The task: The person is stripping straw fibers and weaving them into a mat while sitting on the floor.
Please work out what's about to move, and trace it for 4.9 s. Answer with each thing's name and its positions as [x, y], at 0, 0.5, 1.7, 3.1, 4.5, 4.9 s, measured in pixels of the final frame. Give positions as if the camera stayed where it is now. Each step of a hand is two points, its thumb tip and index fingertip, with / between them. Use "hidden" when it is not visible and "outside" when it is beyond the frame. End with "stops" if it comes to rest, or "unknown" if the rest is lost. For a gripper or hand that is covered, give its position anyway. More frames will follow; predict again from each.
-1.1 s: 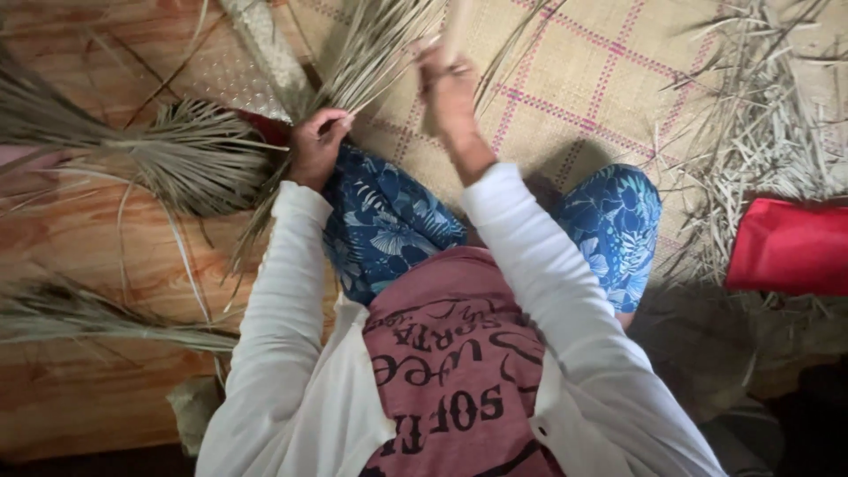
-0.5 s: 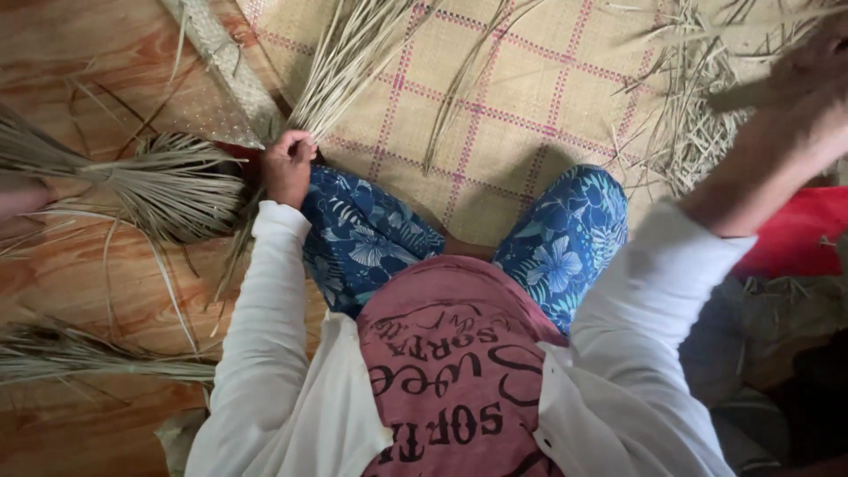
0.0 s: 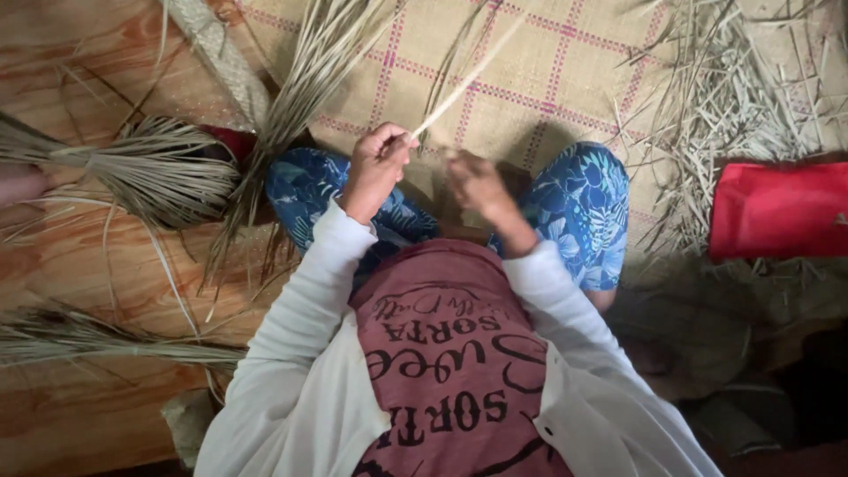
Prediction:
flat bamboo scraping stick: [551, 94] [414, 120] [384, 151] [444, 127] [458, 105] [464, 126]
single pale straw strip: [457, 93] [435, 134] [417, 150] [461, 138] [429, 174] [423, 183]
left hand: [406, 138]/[414, 142] [408, 157]/[404, 142] [369, 125]/[375, 130] [427, 157]/[416, 142] [427, 188]/[436, 176] [431, 163]/[430, 155]
right hand: [458, 175]/[449, 160] [415, 139]/[411, 161] [399, 176]/[397, 187] [448, 153]/[438, 171] [442, 127]/[441, 140] [440, 146]/[438, 147]

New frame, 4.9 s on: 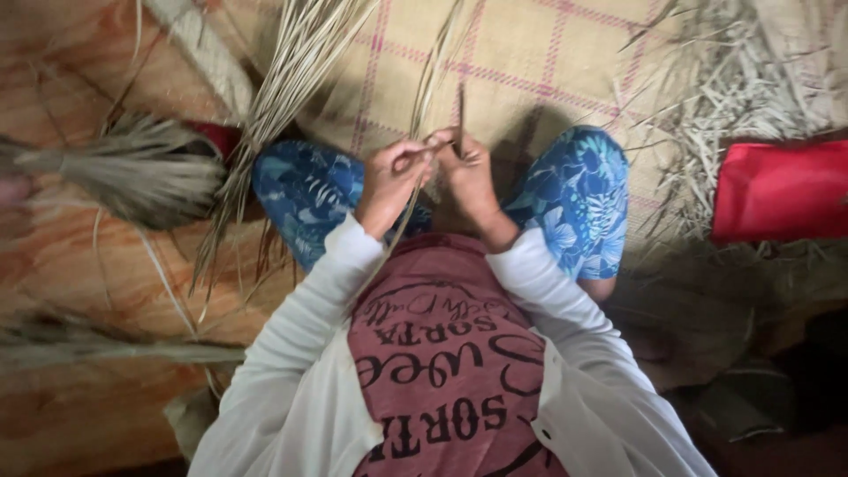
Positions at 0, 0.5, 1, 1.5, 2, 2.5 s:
flat bamboo scraping stick: [461, 119] [454, 137] [449, 131] [440, 138] [419, 160] [507, 105]
single pale straw strip: [419, 179] [436, 174] [432, 172] [431, 194] [420, 222] [441, 137]
left hand: [427, 158]/[426, 150] [437, 149]/[435, 135] [425, 144]/[421, 134] [424, 134]/[424, 132] [404, 111]/[406, 113] [438, 120]/[447, 115]
right hand: [436, 140]/[434, 141] [437, 158]/[432, 157] [432, 148]/[425, 157] [425, 154]/[421, 162] [410, 176]/[403, 170] [474, 120]/[471, 101]

